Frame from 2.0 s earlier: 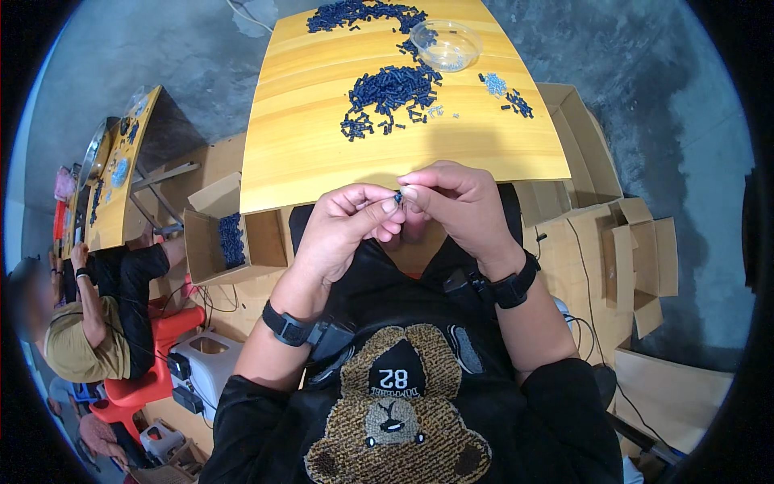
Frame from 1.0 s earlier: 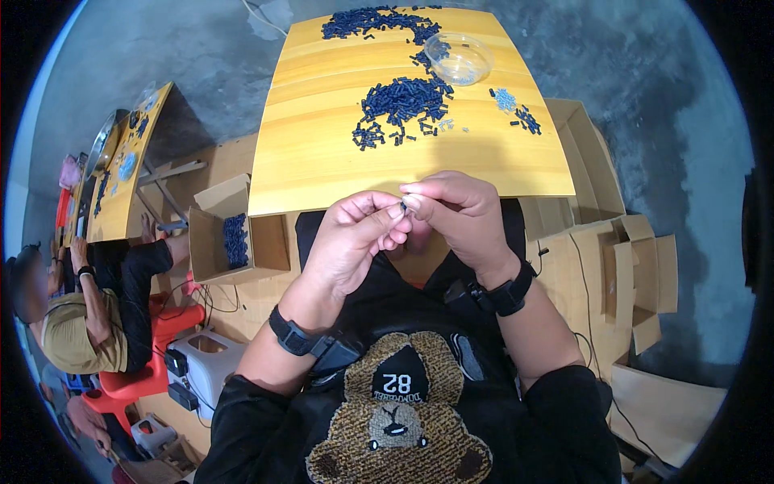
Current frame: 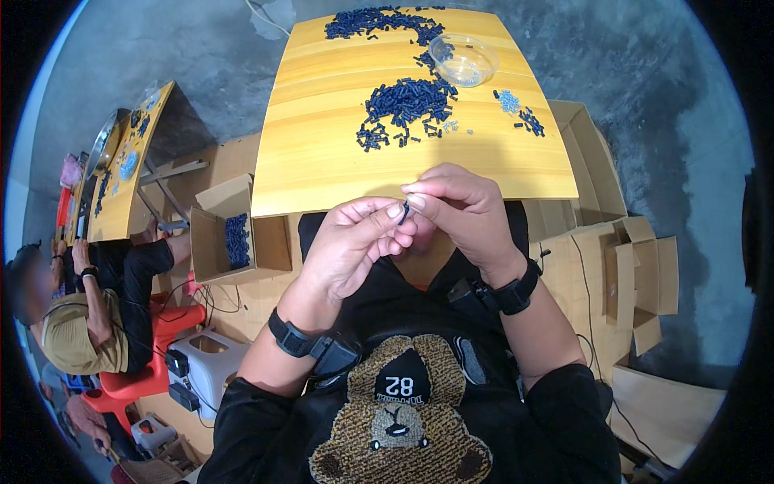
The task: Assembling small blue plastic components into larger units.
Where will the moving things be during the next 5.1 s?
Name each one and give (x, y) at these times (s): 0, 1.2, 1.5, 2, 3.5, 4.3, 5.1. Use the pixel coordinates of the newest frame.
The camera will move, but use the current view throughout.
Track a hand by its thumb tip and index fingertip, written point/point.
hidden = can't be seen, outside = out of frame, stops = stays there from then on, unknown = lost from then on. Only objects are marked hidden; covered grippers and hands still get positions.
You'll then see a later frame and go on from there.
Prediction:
small dark blue plastic piece: (404, 212) (400, 204) (404, 209) (402, 210) (414, 213) stops
left hand: (392, 205)/(406, 209) (386, 199)/(406, 200) (392, 206)/(410, 204) (396, 203)/(408, 205) (409, 209)/(415, 209) stops
right hand: (416, 203)/(410, 191) (401, 221)/(399, 188) (405, 225)/(404, 194) (407, 223)/(401, 193) (418, 222)/(428, 218) stops

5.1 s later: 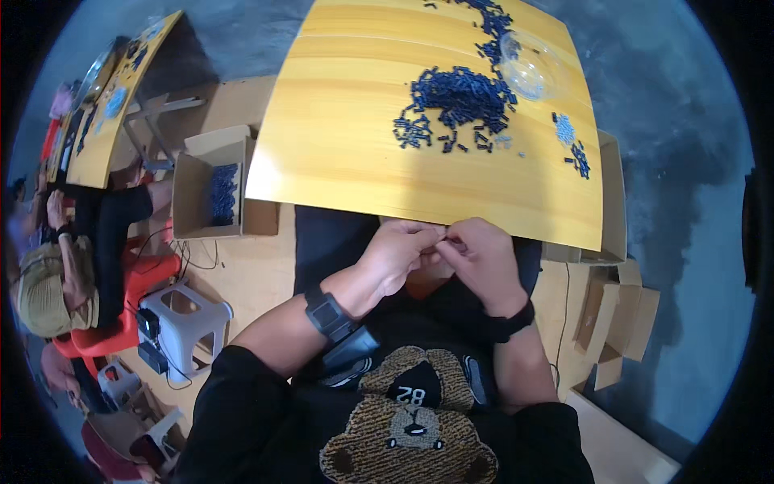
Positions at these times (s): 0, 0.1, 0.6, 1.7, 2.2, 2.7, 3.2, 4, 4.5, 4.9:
small dark blue plastic piece: hidden hidden hidden hidden hidden hidden hidden (444, 156) (437, 172) (437, 197)
left hand: (438, 227)/(444, 232) (417, 233)/(423, 236) (173, 203)/(183, 206) (393, 144)/(400, 135) (393, 150)/(402, 140) (398, 152)/(407, 143) (398, 150)/(407, 143) (397, 153)/(405, 142) (431, 182)/(438, 163) (427, 199)/(434, 183)
right hand: (443, 246)/(452, 239) (451, 244)/(460, 237) (472, 213)/(477, 211) (467, 217)/(470, 218) (468, 141)/(474, 143) (458, 133)/(468, 134) (463, 137)/(469, 139) (447, 162)/(452, 159) (442, 184)/(443, 181) (446, 213)/(451, 206)

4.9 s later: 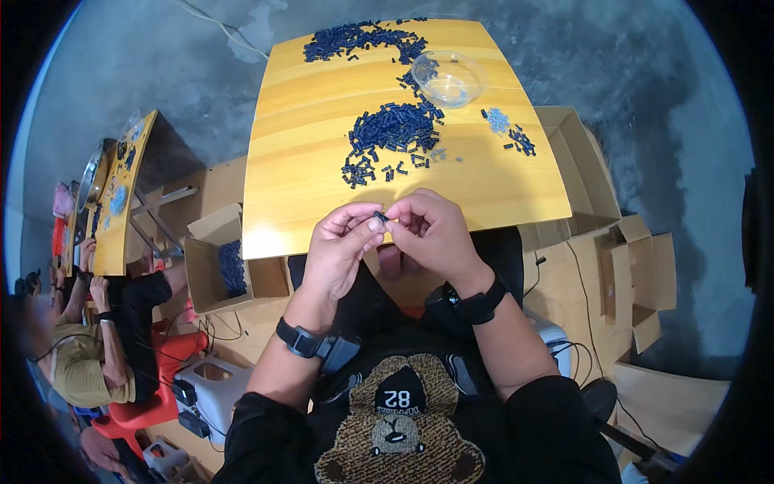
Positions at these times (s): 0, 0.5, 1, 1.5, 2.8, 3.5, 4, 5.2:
small dark blue plastic piece: (381, 217) (377, 226) (384, 226) (385, 229) (392, 237) (353, 193) stops
left hand: (373, 220)/(376, 206) (366, 229)/(368, 211) (375, 235)/(378, 218) (378, 236)/(381, 221) (381, 232)/(388, 228) (351, 199)/(354, 192) (352, 205)/(355, 196) (351, 206)/(355, 197)
right hand: (391, 227)/(395, 220) (398, 237)/(399, 232) (400, 231)/(399, 226) (402, 231)/(401, 227) (398, 244)/(397, 231) (479, 170)/(479, 168) (471, 156)/(471, 156) (470, 162)/(471, 162)

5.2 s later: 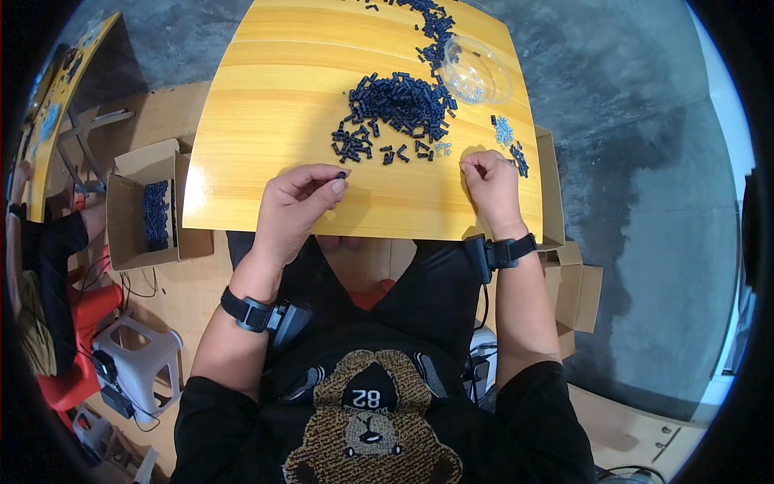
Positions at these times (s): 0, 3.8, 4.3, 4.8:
tiny metal spring: hidden (464, 159) (466, 189) (457, 206)
right hand: (469, 166)/(469, 166) (474, 163)/(475, 165) (475, 195)/(477, 191) (470, 189)/(472, 190)

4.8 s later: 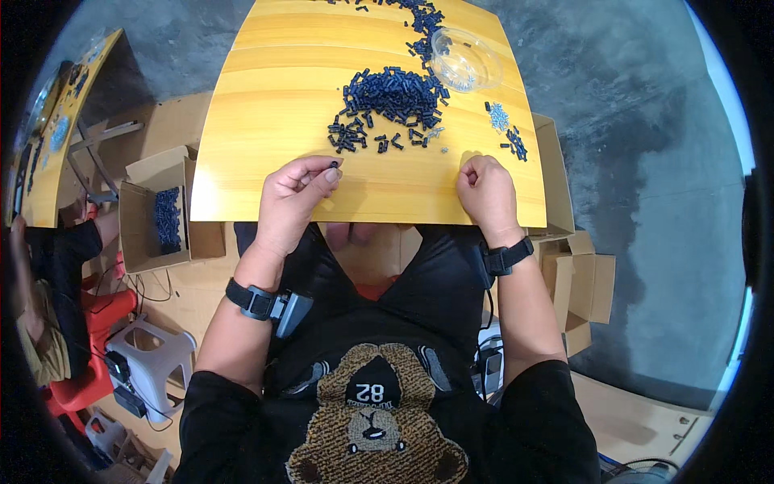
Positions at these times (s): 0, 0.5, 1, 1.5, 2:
small dark blue plastic piece: (334, 165) (361, 187) (395, 235) (388, 239) hidden
tiny metal spring: (454, 189) (439, 210) (415, 242) (404, 235) (399, 241)
left hand: (332, 175)/(337, 162) (354, 195)/(360, 182) (387, 247)/(392, 232) (383, 251)/(389, 235) unknown
right hand: (469, 174)/(471, 176) (461, 180)/(468, 177) (430, 232)/(424, 220) (418, 237)/(408, 224) (412, 241)/(404, 235)

